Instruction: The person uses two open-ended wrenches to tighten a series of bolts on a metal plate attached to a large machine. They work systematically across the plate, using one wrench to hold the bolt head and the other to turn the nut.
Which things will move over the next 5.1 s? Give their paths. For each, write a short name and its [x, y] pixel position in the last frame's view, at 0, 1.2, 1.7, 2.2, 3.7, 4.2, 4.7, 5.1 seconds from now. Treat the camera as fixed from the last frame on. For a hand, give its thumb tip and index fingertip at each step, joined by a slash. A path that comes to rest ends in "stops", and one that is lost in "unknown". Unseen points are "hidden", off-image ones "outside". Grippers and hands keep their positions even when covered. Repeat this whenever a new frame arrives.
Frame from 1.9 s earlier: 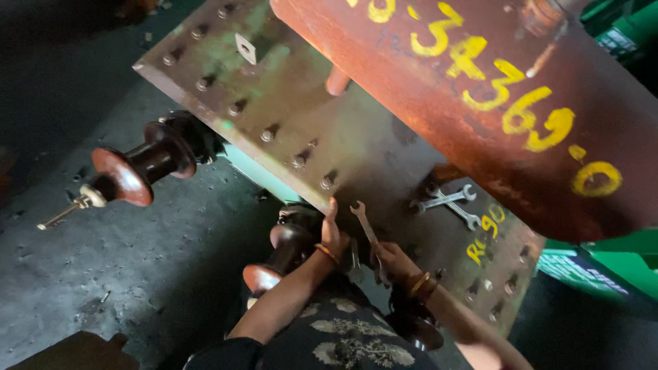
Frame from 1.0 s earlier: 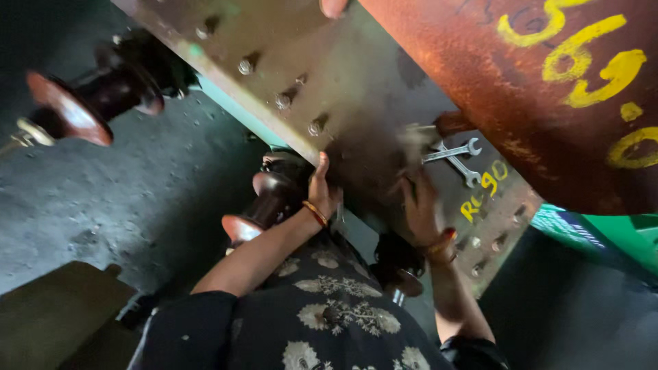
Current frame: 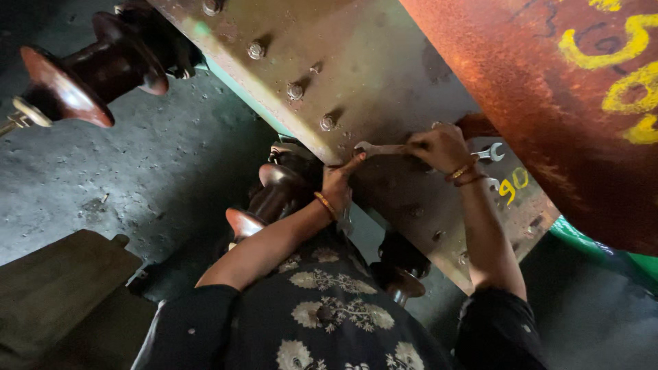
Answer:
steel open-ended wrench: [399, 150] [385, 146] [371, 171] [402, 158] [393, 155] [410, 150] [419, 148] [406, 127]
steel open-ended wrench: [347, 208] [338, 197] [344, 194] [342, 205] [346, 193] [351, 199] hidden hidden
rusty hex bolt: [360, 150] [348, 138] [359, 137] [363, 151] [363, 134] [373, 142] [382, 150] [372, 158]
left hand: [362, 157]/[358, 143] [341, 165]/[354, 137] [363, 135]/[360, 126] [350, 152]/[344, 142] [364, 135]/[359, 126] [344, 130]/[352, 120] [372, 161]/[367, 152] [375, 166]/[365, 149]
right hand: [406, 149]/[410, 143] [378, 148]/[399, 148] [369, 178]/[379, 188] [401, 165]/[423, 163] [370, 147]/[396, 148] [398, 148]/[419, 144] [407, 151]/[416, 143] [386, 147]/[393, 138]

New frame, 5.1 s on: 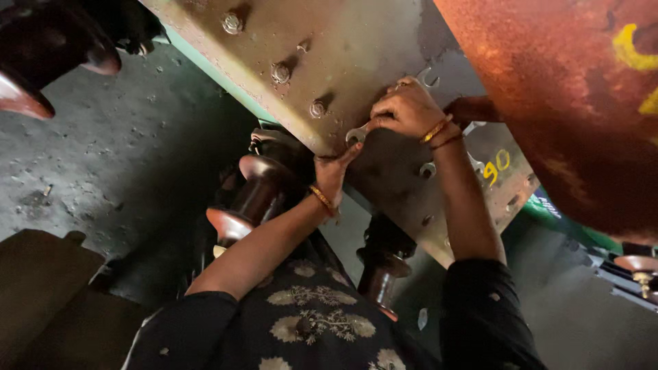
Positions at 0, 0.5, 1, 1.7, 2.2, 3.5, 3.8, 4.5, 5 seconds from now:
steel open-ended wrench: [391, 107] [386, 117] [380, 117] [366, 105] [378, 105] [395, 155] [379, 186] [349, 196] [356, 202]
steel open-ended wrench: hidden hidden hidden [318, 186] [321, 173] hidden hidden hidden hidden
rusty hex bolt: [354, 140] [342, 144] [332, 140] [319, 117] [331, 93] [346, 131] [342, 136] [352, 152] [364, 164]
left hand: [359, 148]/[348, 130] [350, 149]/[339, 133] [343, 147]/[331, 131] [333, 125]/[320, 108] [341, 104]/[330, 90] [326, 129]/[324, 130] [317, 134]/[326, 124] [315, 172]/[332, 173] [341, 215]/[338, 200]
right hand: [370, 128]/[377, 119] [357, 135]/[371, 128] [342, 135]/[358, 131] [372, 79]/[384, 95] [385, 87]/[398, 103] [390, 160]/[411, 165] [389, 201]/[388, 209] [347, 212]/[338, 221] [356, 213]/[350, 245]

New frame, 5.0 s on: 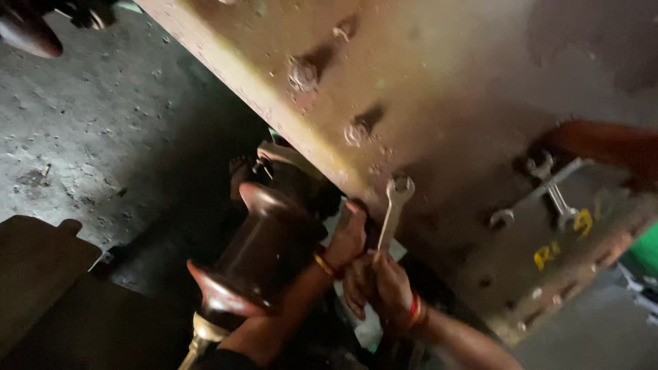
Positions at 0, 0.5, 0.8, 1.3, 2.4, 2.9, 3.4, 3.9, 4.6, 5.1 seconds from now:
steel open-ended wrench: [388, 234] [398, 237] [411, 247] [402, 246] [461, 278] [468, 220] [530, 216] [466, 164] [450, 156] [435, 195]
steel open-ended wrench: hidden hidden hidden hidden [323, 202] [345, 203] [347, 208] [357, 210] stops
shiny open-ended wrench: [542, 190] [542, 190] [542, 190] [542, 190] [542, 190] [542, 190] [567, 178] [573, 181] [581, 186] [581, 186]
rusty hex bolt: [401, 183] [420, 194] [435, 205] [429, 204] [391, 164] stops
left hand: [362, 228]/[360, 210] [389, 261]/[390, 241] [402, 274]/[404, 254] [391, 280]/[394, 260] [348, 159]/[351, 159] [373, 179]/[381, 181] [369, 185]/[381, 179] [378, 167]/[388, 169] [371, 176]/[383, 173] [375, 167]/[387, 164]
right hand: [387, 250]/[374, 289] [378, 252]/[361, 277] [370, 254]/[354, 278] [356, 250]/[339, 270] [456, 293]/[437, 288] [465, 230]/[469, 224] [532, 215]/[528, 221] [472, 170]/[477, 159] [450, 152]/[460, 137] [434, 213]/[457, 196]

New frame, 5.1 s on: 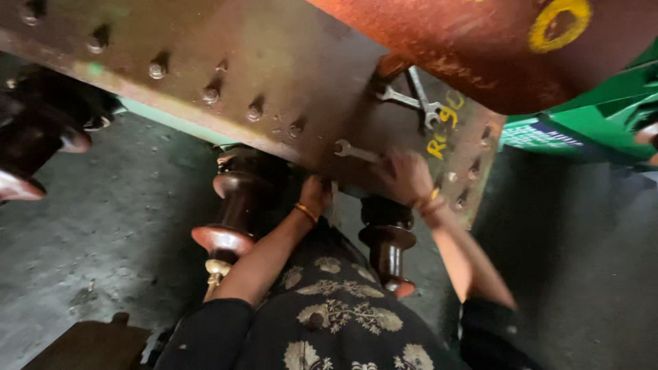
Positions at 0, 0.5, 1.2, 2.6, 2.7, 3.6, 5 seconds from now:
steel open-ended wrench: [372, 157] [310, 169] [371, 144] [374, 153] [372, 155] [388, 178] [383, 185]
steel open-ended wrench: [334, 201] [333, 202] [330, 202] [328, 209] [327, 210] hidden [332, 217]
left hand: [327, 162]/[335, 156] [303, 165]/[327, 157] [309, 152]/[329, 155] [325, 152]/[335, 153] [325, 152]/[334, 153] [336, 158]/[343, 163] [331, 158]/[340, 160]
right hand: [378, 169]/[389, 151] [264, 210]/[260, 202] [380, 147]/[394, 129] [378, 159]/[398, 155] [377, 162]/[394, 158] [392, 192]/[404, 201] [386, 199]/[397, 213]

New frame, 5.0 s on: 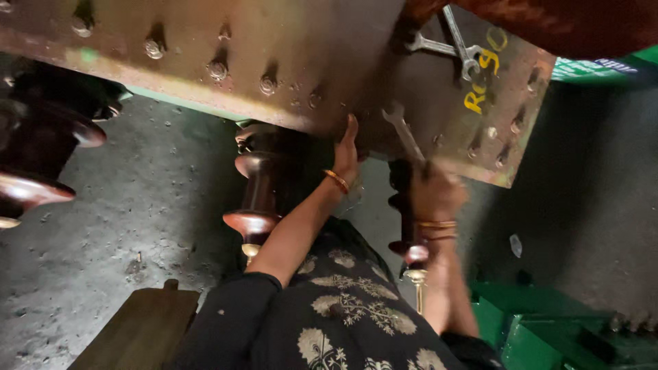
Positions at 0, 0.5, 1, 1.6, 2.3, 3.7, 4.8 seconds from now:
steel open-ended wrench: [410, 144] [409, 119] [408, 118] [394, 107] [375, 138] [400, 115] [411, 134]
steel open-ended wrench: [357, 180] [353, 179] [355, 176] [350, 164] [353, 168] [353, 176] [364, 178]
rusty hex bolt: hidden [366, 119] [366, 111] [352, 95] [362, 99] [358, 115] [383, 108]
left hand: [351, 119]/[360, 118] [348, 124]/[355, 123] [349, 115]/[356, 113] [343, 101]/[352, 102] [349, 107]/[354, 99] [346, 120]/[356, 121] [363, 117]/[366, 116]
right hand: [414, 159]/[427, 172] [426, 116]/[441, 115] [417, 117]/[430, 118] [399, 95]/[420, 107] [377, 156]/[390, 166] [407, 115]/[424, 115] [411, 141]/[427, 151]

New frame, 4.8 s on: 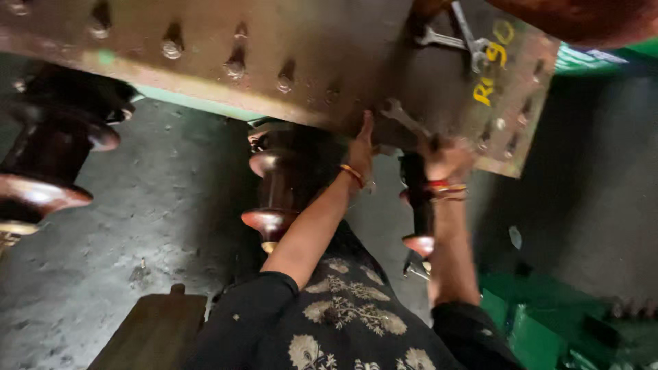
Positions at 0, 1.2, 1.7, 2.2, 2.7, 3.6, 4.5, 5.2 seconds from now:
steel open-ended wrench: [416, 128] [398, 100] [400, 115] [396, 139] [427, 142] [406, 123] [401, 109] [401, 131]
steel open-ended wrench: [370, 175] [349, 164] [354, 155] hidden hidden [358, 189] [349, 172] hidden
rusty hex bolt: [386, 105] [349, 97] [360, 82] [366, 106] [365, 128] [362, 134] [354, 94] hidden
left hand: [368, 114]/[370, 113] [340, 106]/[347, 104] [352, 93]/[353, 87] [359, 115]/[355, 111] [355, 136]/[360, 135] [355, 134]/[357, 134] [345, 106]/[345, 92] [360, 113]/[364, 96]
right hand: [417, 135]/[433, 145] [388, 99]/[415, 104] [387, 116]/[414, 127] [399, 137]/[415, 155] [434, 145]/[452, 165] [407, 117]/[431, 118] [391, 116]/[417, 111] [394, 143]/[417, 149]

